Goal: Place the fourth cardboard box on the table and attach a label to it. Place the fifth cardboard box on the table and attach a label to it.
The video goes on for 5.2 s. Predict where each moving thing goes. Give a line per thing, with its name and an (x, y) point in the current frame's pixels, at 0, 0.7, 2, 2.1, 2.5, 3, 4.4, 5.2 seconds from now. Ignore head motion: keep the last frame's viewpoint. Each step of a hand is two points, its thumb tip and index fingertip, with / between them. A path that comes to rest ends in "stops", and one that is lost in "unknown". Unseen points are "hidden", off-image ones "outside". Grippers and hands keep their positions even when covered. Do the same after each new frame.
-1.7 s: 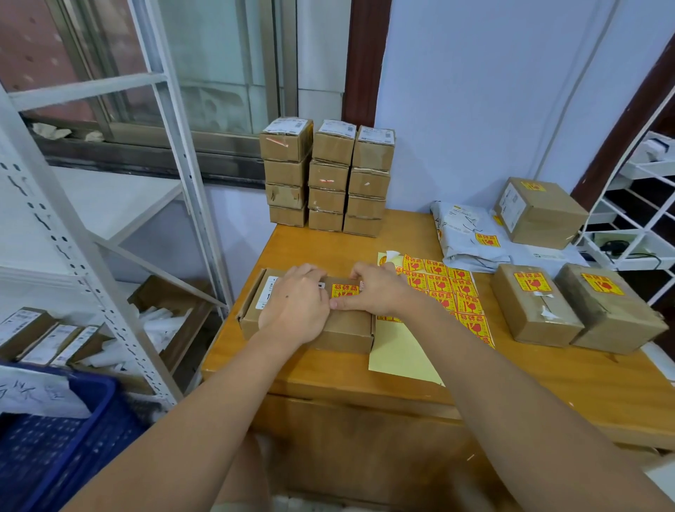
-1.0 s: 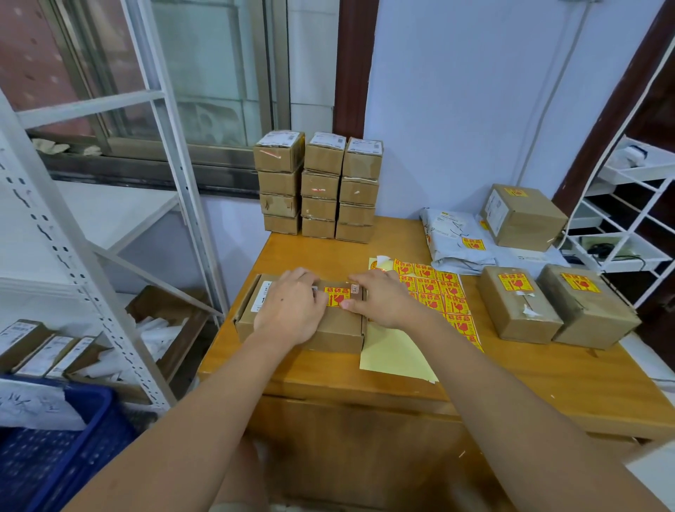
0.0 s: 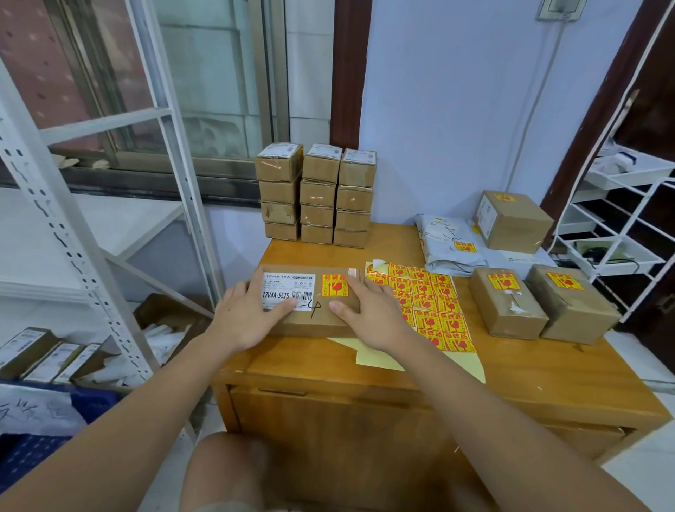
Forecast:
wide flat cardboard box with handwritten label: (306, 300) (445, 239) (463, 199) (464, 194) (461, 209) (455, 227) stops
small narrow cardboard box with shipping label: (358, 168) (358, 168) (358, 168) (358, 168) (358, 168) (358, 168) (357, 167) (372, 141)
left hand: (295, 296)/(261, 264) (424, 243)/(386, 223) (457, 190)/(443, 169) (463, 189)/(449, 166) (459, 211)/(454, 193) (455, 224)/(447, 212) (315, 207)/(308, 191) (331, 160)/(326, 144)
right hand: (333, 299)/(346, 270) (477, 246)/(514, 229) (466, 193)/(480, 175) (468, 188)/(481, 173) (460, 207)/(466, 198) (459, 224)/(463, 223) (343, 150)/(368, 154) (365, 127)/(378, 122)

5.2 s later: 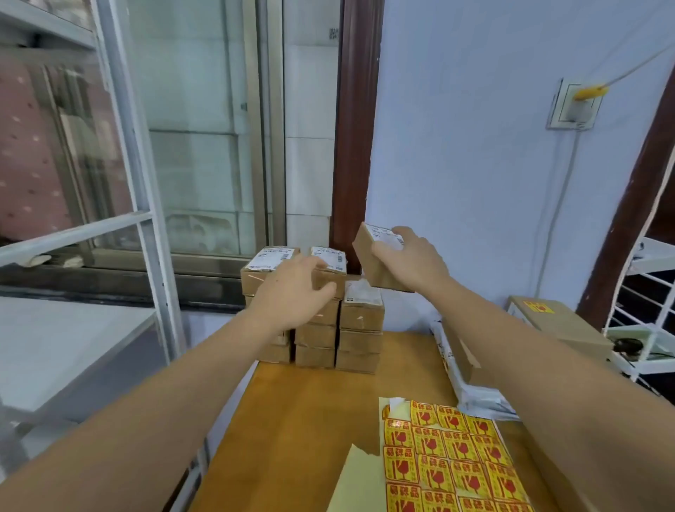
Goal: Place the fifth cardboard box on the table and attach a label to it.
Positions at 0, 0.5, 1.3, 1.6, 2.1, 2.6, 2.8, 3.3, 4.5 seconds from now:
small narrow cardboard box with shipping label: (330, 270) (329, 280) (334, 254) (321, 269) (254, 397) (233, 410) (243, 412) (277, 438) outside
small narrow cardboard box with shipping label: (384, 258) (420, 279) (438, 297) (420, 331) (337, 420) (326, 400) (324, 394) (326, 403) (328, 394)
left hand: (334, 281)/(327, 259) (376, 268)/(350, 239) (354, 263)/(351, 245) (343, 283)/(341, 251) (271, 429)/(271, 379) (256, 444)/(252, 393) (264, 444)/(261, 394) (300, 481)/(292, 418) outside/(311, 476)
right hand: (376, 243)/(388, 231) (428, 273)/(423, 247) (449, 294)/(445, 267) (429, 334)/(428, 296) (319, 438)/(344, 391) (300, 415)/(332, 378) (297, 407)/(330, 374) (337, 412)/(353, 377) (359, 506)/(360, 460)

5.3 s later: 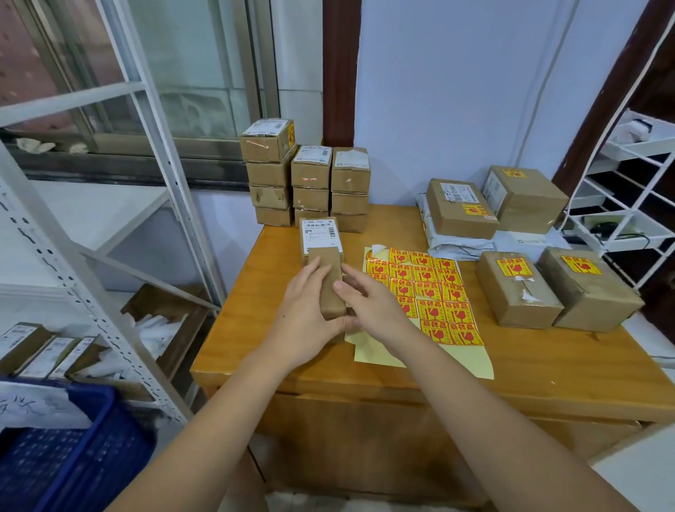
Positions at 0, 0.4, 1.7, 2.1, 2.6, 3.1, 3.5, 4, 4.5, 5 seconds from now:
small narrow cardboard box with shipping label: (328, 287) (328, 292) (329, 298) stops
yellow and red fragile sticker: (438, 336) hidden (434, 326) (453, 321) (457, 315) (419, 280) (336, 258) (328, 257) stops
left hand: (362, 316)/(327, 260) (354, 301)/(342, 265) (442, 347)/(419, 304) (442, 346)/(421, 300) (438, 328)/(431, 304) (402, 277)/(416, 265) (329, 264)/(332, 239) (338, 275)/(315, 243) (339, 276)/(309, 244) (341, 275)/(322, 246)
right hand: (338, 280)/(337, 259) (386, 294)/(384, 272) (445, 336)/(444, 337) (465, 320)/(462, 324) (470, 326)/(468, 315) (422, 300)/(428, 281) (350, 251)/(346, 241) (342, 250)/(337, 244) (336, 249)/(332, 244) (334, 252)/(331, 247)

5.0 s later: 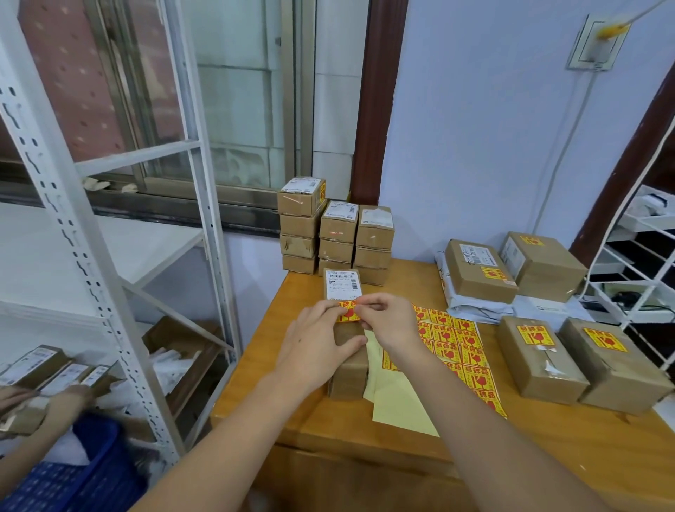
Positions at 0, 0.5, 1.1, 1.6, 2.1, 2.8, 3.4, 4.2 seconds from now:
left hand: (364, 330)/(347, 299) (364, 329)/(346, 303) (363, 332)/(345, 314) (364, 332)/(343, 313) (364, 331)/(341, 313) (342, 311)/(333, 292) (334, 311)/(332, 290) (360, 328)/(339, 300)
right hand: (357, 306)/(355, 301) (366, 294)/(365, 291) (342, 298)/(347, 306) (344, 309)/(345, 306) (345, 316)/(342, 305) (350, 307)/(351, 295) (352, 311)/(350, 298) (325, 313)/(343, 308)

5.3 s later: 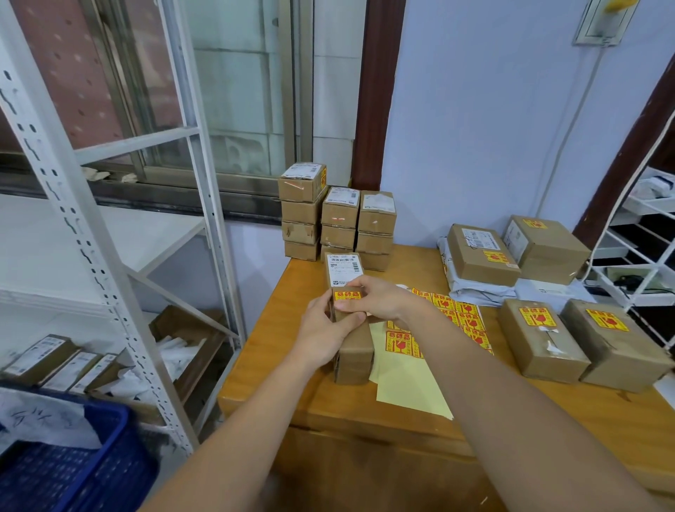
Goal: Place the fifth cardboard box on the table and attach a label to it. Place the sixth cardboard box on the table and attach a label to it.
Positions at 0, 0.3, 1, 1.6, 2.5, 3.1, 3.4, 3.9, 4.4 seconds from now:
small narrow cardboard box with shipping label: (353, 338) (353, 338) (353, 339) (352, 340) (346, 335) (454, 267) (512, 240) (493, 221) (495, 224)
yellow and red fragile sticker: (347, 296) (349, 301) (348, 301) (350, 302) (338, 299) (442, 233) (494, 218) (476, 210) hidden
left hand: (362, 312)/(344, 285) (364, 309)/(340, 283) (363, 309)/(340, 284) (365, 311)/(337, 287) (339, 302)/(331, 285) (406, 283)/(393, 270) (434, 295)/(420, 276) (437, 289)/(427, 272) (418, 288)/(410, 271)
right hand: (329, 300)/(341, 290) (343, 284)/(341, 293) (351, 283)/(343, 285) (351, 308)/(351, 283) (332, 326)/(347, 286) (450, 260)/(458, 231) (501, 235)/(510, 212) (479, 216)/(492, 207) (461, 220)/(474, 211)

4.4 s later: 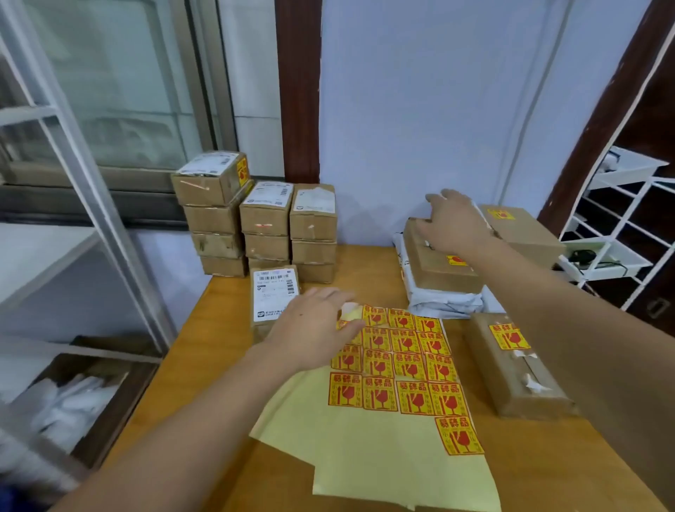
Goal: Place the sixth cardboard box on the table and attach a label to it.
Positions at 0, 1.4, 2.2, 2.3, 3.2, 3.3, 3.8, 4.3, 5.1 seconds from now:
small narrow cardboard box with shipping label: (275, 300) (268, 349) (277, 399) stops
yellow and red fragile sticker: (459, 435) (459, 435) (459, 435) (459, 435) (459, 435) (457, 434) (449, 431) (468, 438) (488, 424)
left hand: (365, 316)/(356, 289) (236, 336)/(223, 300) (288, 373)/(271, 328) (279, 366)/(266, 329) (467, 462)/(443, 404) (466, 457)/(440, 401) (460, 460)/(438, 404) (460, 460)/(439, 404) (459, 459)/(442, 409)
right hand: (416, 218)/(430, 204) (274, 348)/(272, 318) (279, 410)/(301, 358) (290, 419)/(307, 365) (453, 455)/(451, 417) (452, 453)/(452, 421) (456, 447)/(450, 434) (467, 441)/(460, 429) (505, 429)/(501, 420)

